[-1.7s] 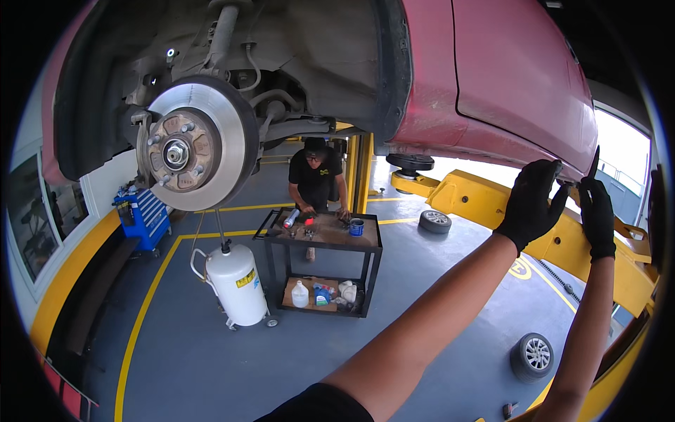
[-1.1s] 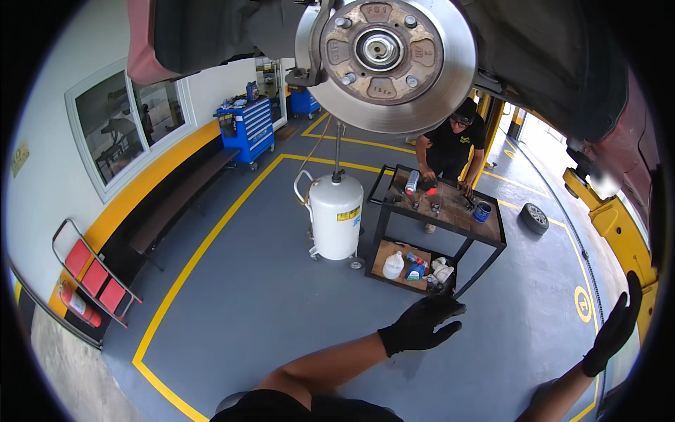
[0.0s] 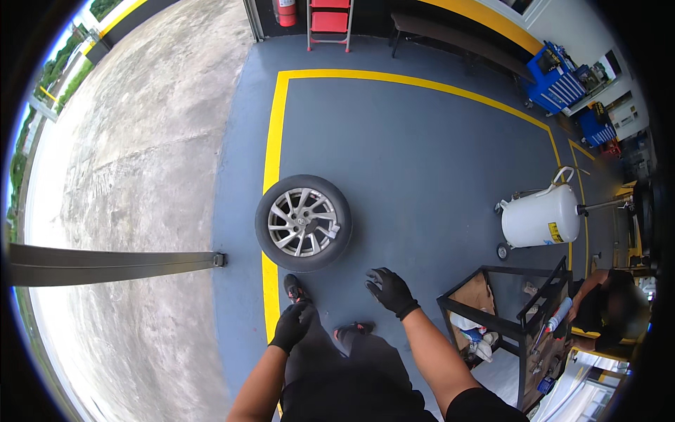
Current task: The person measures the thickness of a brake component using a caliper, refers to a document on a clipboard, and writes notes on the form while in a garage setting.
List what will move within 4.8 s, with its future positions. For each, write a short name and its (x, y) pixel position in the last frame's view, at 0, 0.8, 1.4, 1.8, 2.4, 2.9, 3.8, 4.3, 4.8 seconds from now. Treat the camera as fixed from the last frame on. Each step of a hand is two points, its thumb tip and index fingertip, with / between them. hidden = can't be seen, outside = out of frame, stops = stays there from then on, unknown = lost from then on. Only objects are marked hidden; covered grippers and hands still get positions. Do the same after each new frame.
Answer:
dark brake pad: (331, 230) (326, 266) (322, 293) (385, 351) (411, 399) (415, 368) (393, 400) outside outside
dark brake pad: hidden hidden hidden hidden outside (443, 402) outside outside outside
left hand: (309, 313)/(304, 305) (309, 231)/(304, 219) (329, 304)/(334, 291) (399, 381)/(423, 351) (450, 409)/(446, 415) (455, 378)/(451, 391) (400, 419)/(423, 420) outside outside
right hand: (367, 283)/(370, 271) (323, 234)/(337, 224) (356, 308)/(378, 287) (428, 385)/(470, 377) outside/(457, 421) (466, 410)/(470, 406) (465, 378)/(473, 373) outside outside

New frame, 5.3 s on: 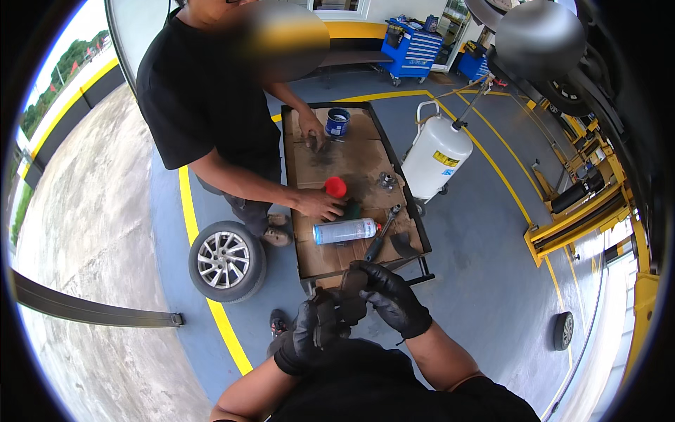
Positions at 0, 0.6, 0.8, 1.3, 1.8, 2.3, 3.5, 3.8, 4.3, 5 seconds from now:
dark brake pad: (326, 320) (174, 350) (142, 341) (108, 284) (109, 218) (113, 153) (245, 38) (294, 32) (347, 32) (397, 38)
dark brake pad: (353, 293) (208, 321) (162, 320) (121, 281) hidden hidden hidden hidden hidden hidden
left hand: (302, 302)/(339, 295) (162, 344)/(174, 326) (146, 346)/(142, 325) (102, 280)/(118, 271) (104, 208)/(117, 205) (112, 147)/(125, 149) (248, 37)/(252, 40) (297, 31)/(302, 36) (334, 25)/(337, 31) (397, 39)/(399, 41)
right hand: (364, 291)/(355, 262) (208, 303)/(189, 297) (162, 308)/(150, 303) (125, 264)/(123, 265) (143, 207)/(137, 207) (111, 155)/(117, 143) (237, 41)/(252, 30) (285, 32)/(302, 27) (326, 29)/(334, 28) (392, 38)/(400, 35)

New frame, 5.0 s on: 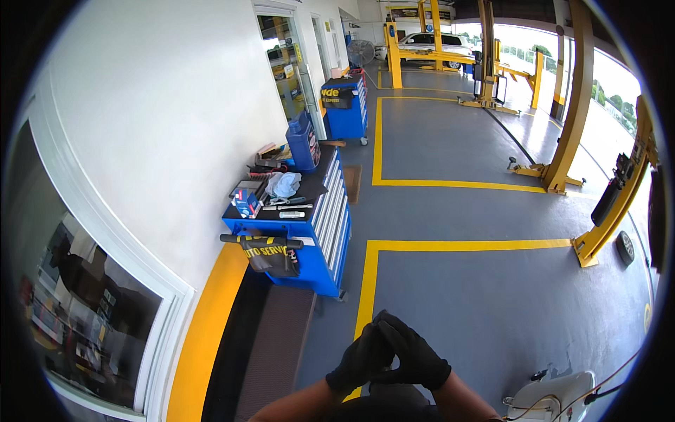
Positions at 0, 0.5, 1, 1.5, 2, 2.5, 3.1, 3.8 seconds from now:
dark brake pad: (380, 346) (348, 216) (365, 144) (343, 133) (309, 142) (276, 167) (267, 175) (263, 183)
red battery tester with leads: (268, 167) (268, 167) (268, 167) (268, 167) (268, 167) (268, 167) (271, 169) (260, 181)
left hand: (371, 339)/(386, 337) (358, 217)/(338, 193) (358, 142)/(365, 143) (342, 129)/(337, 135) (310, 139)/(299, 149) (264, 172)/(266, 170) (265, 170)/(256, 184) (269, 181)/(254, 185)
right hand: (373, 375)/(377, 329) (354, 241)/(341, 202) (365, 153)/(359, 132) (351, 137)/(338, 128) (322, 129)/(310, 123) (306, 134)/(297, 135) (275, 173)/(268, 177) (261, 180)/(256, 187)

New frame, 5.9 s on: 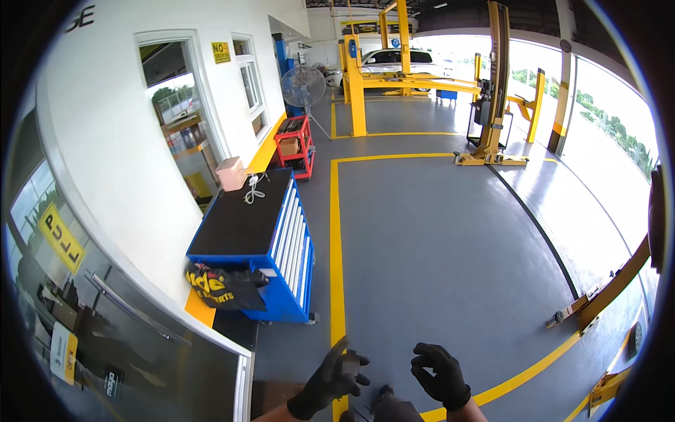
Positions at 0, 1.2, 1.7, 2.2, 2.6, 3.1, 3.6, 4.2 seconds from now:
dark brake pad: (348, 369) (343, 153) (326, 129) (300, 128) (295, 130) (297, 129) (319, 125) (379, 135)
steel vernier caliper: hidden hidden (294, 127) (294, 127) (294, 127) (294, 127) (308, 118) (361, 123)
left hand: (352, 377)/(350, 341) (347, 153)/(341, 149) (329, 128)/(325, 130) (302, 126)/(299, 129) (295, 128)/(291, 133) (298, 128)/(294, 132) (319, 124)/(316, 131) (380, 134)/(386, 139)
right hand: (412, 370)/(417, 352) (350, 155)/(347, 141) (331, 131)/(324, 124) (304, 126)/(301, 125) (297, 133)/(296, 133) (294, 132)/(293, 132) (311, 121)/(308, 123) (344, 124)/(352, 128)

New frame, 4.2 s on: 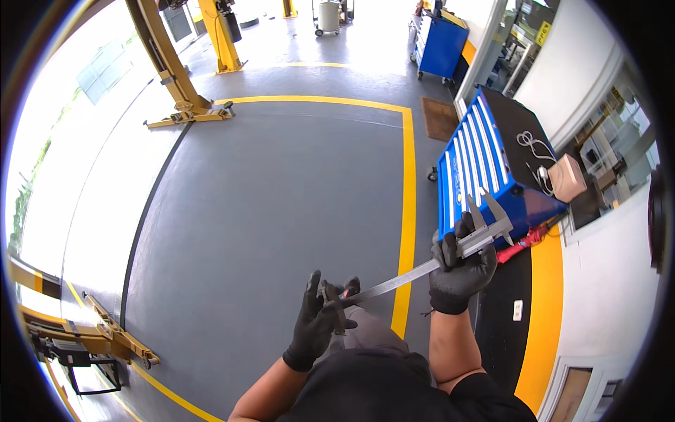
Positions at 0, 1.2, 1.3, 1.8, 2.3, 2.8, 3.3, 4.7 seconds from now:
dark brake pad: (333, 308) (267, 79) (274, 68) (282, 37) (295, 15) (313, 6) (318, 1) outside
steel vernier caliper: (430, 266) (311, 47) (318, 41) (316, 21) (323, 7) outside outside outside
left hand: (332, 306)/(322, 272) (265, 74)/(266, 75) (273, 65)/(273, 65) (279, 34)/(281, 37) (293, 13)/(296, 14) (312, 4)/(315, 6) (318, 0)/(322, 0) outside
right hand: (493, 240)/(468, 213) (348, 32)/(338, 28) (353, 28)/(344, 24) (344, 5)/(336, 3) outside outside outside outside

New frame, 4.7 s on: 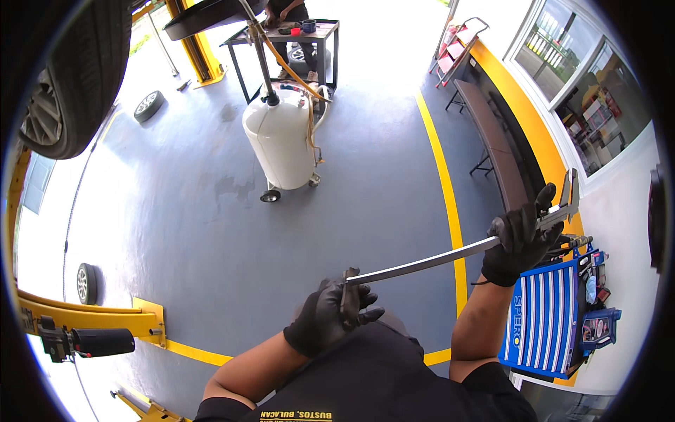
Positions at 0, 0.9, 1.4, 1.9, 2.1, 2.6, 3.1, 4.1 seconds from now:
dark brake pad: (349, 300) (379, 215) (374, 195) (380, 168) (382, 170) (382, 169) (382, 173) (368, 177)
steel vernier caliper: (470, 249) (508, 137) (449, 154) (449, 166) (451, 166) (452, 168) (452, 171) (449, 177)
left hand: (344, 275)/(361, 274) (357, 193)/(381, 196) (358, 176)/(374, 174) (403, 180)/(389, 148) (405, 186)/(392, 151) (408, 191)/(394, 151) (407, 192)/(393, 156) (396, 205)/(386, 164)
right hand: (563, 217)/(548, 182) (563, 118)/(528, 87) (447, 150)/(438, 153) (458, 160)/(448, 167) (460, 162)/(453, 170) (465, 160)/(452, 172) (465, 165)/(455, 176) (462, 170)/(452, 181)

